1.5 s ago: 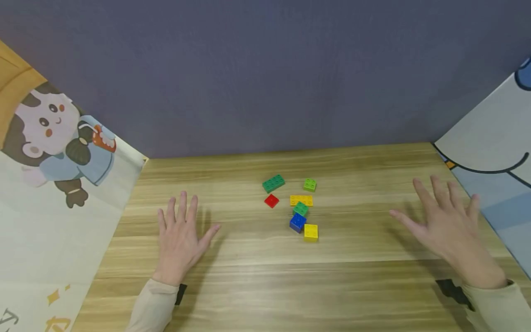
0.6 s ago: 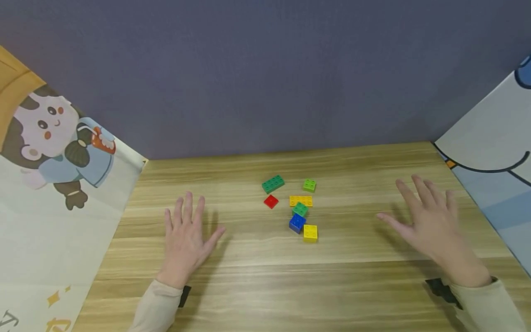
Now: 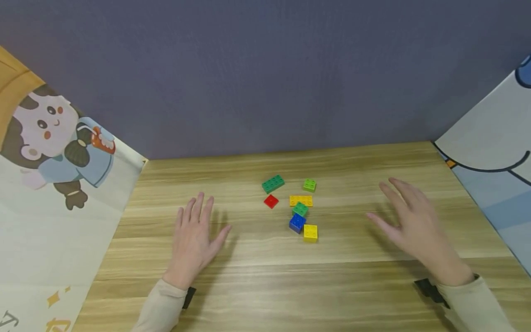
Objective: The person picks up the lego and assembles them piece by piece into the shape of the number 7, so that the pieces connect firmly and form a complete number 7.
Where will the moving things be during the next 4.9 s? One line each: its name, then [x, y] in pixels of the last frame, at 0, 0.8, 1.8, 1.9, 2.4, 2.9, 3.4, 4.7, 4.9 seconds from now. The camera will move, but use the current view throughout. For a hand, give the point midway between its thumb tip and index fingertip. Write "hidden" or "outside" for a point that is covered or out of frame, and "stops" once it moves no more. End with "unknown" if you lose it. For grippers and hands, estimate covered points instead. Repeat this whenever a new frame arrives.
left hand: [221, 214] [243, 217] [283, 221] [290, 222] [299, 224] [301, 226] [305, 225] [305, 234] [304, 234]
right hand: [379, 201] [347, 216] [319, 232] [317, 234] [315, 239] [312, 239] [318, 239] [323, 227] [318, 225]

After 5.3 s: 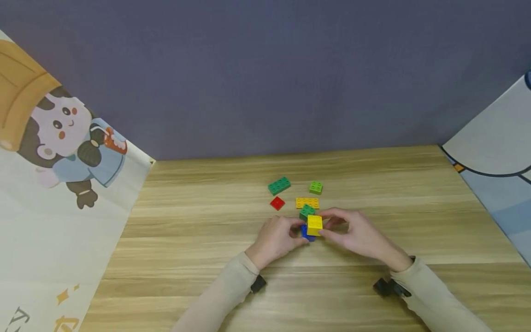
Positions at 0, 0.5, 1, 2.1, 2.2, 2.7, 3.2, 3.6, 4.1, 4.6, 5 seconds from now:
blue square lego brick: [307, 233] [308, 235] [310, 239] [312, 242] stops
right hand: [320, 227] [318, 228] [316, 232] [316, 237] stops

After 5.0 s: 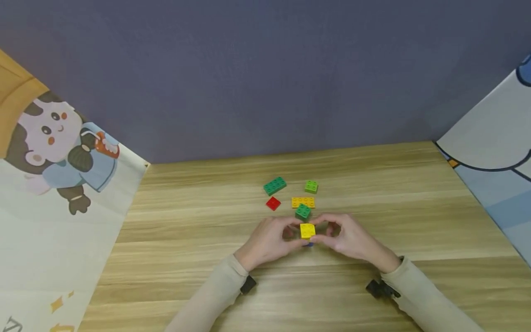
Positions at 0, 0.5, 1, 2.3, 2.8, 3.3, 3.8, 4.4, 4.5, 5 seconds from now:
right hand: [313, 236] [313, 236] [313, 236] [315, 210] [309, 213] [307, 214] [308, 213] [310, 213] [311, 212] [317, 211]

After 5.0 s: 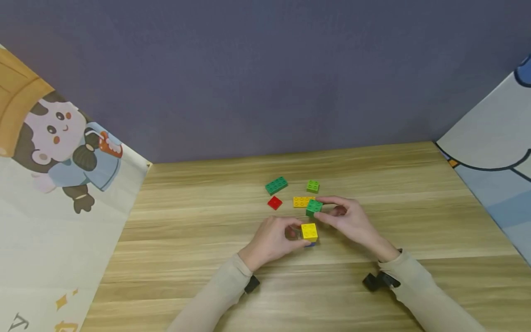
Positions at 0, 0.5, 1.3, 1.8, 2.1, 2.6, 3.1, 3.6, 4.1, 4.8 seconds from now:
yellow square lego brick: [309, 231] [309, 232] [309, 234] [310, 237] [310, 238] [310, 240] stops
green square lego brick: [314, 208] [316, 211] [314, 219] [311, 225] stops
right hand: [319, 210] [322, 212] [320, 219] [317, 225] [317, 225] [317, 229] stops

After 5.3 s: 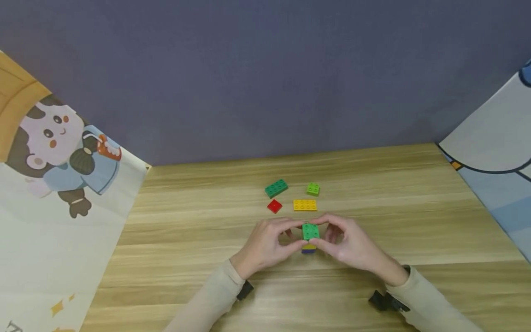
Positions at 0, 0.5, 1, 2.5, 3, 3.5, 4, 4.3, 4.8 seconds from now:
left hand: [310, 236] [310, 237] [304, 232] [306, 206] [311, 207] [313, 210] stops

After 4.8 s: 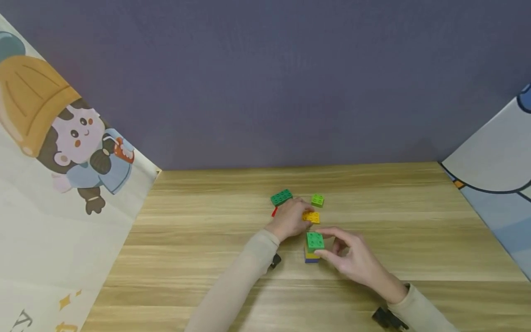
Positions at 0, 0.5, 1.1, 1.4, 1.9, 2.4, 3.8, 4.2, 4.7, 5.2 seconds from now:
green square lego brick: [315, 242] [315, 242] [315, 245] [314, 245] [315, 245] [314, 245] [317, 252] stops
long yellow lego plate: [311, 217] [307, 213] [308, 211] [308, 210] [300, 214] [302, 223] [308, 242] stops
left hand: [316, 218] [314, 214] [317, 211] [317, 211] [309, 215] [311, 224] [318, 246] stops

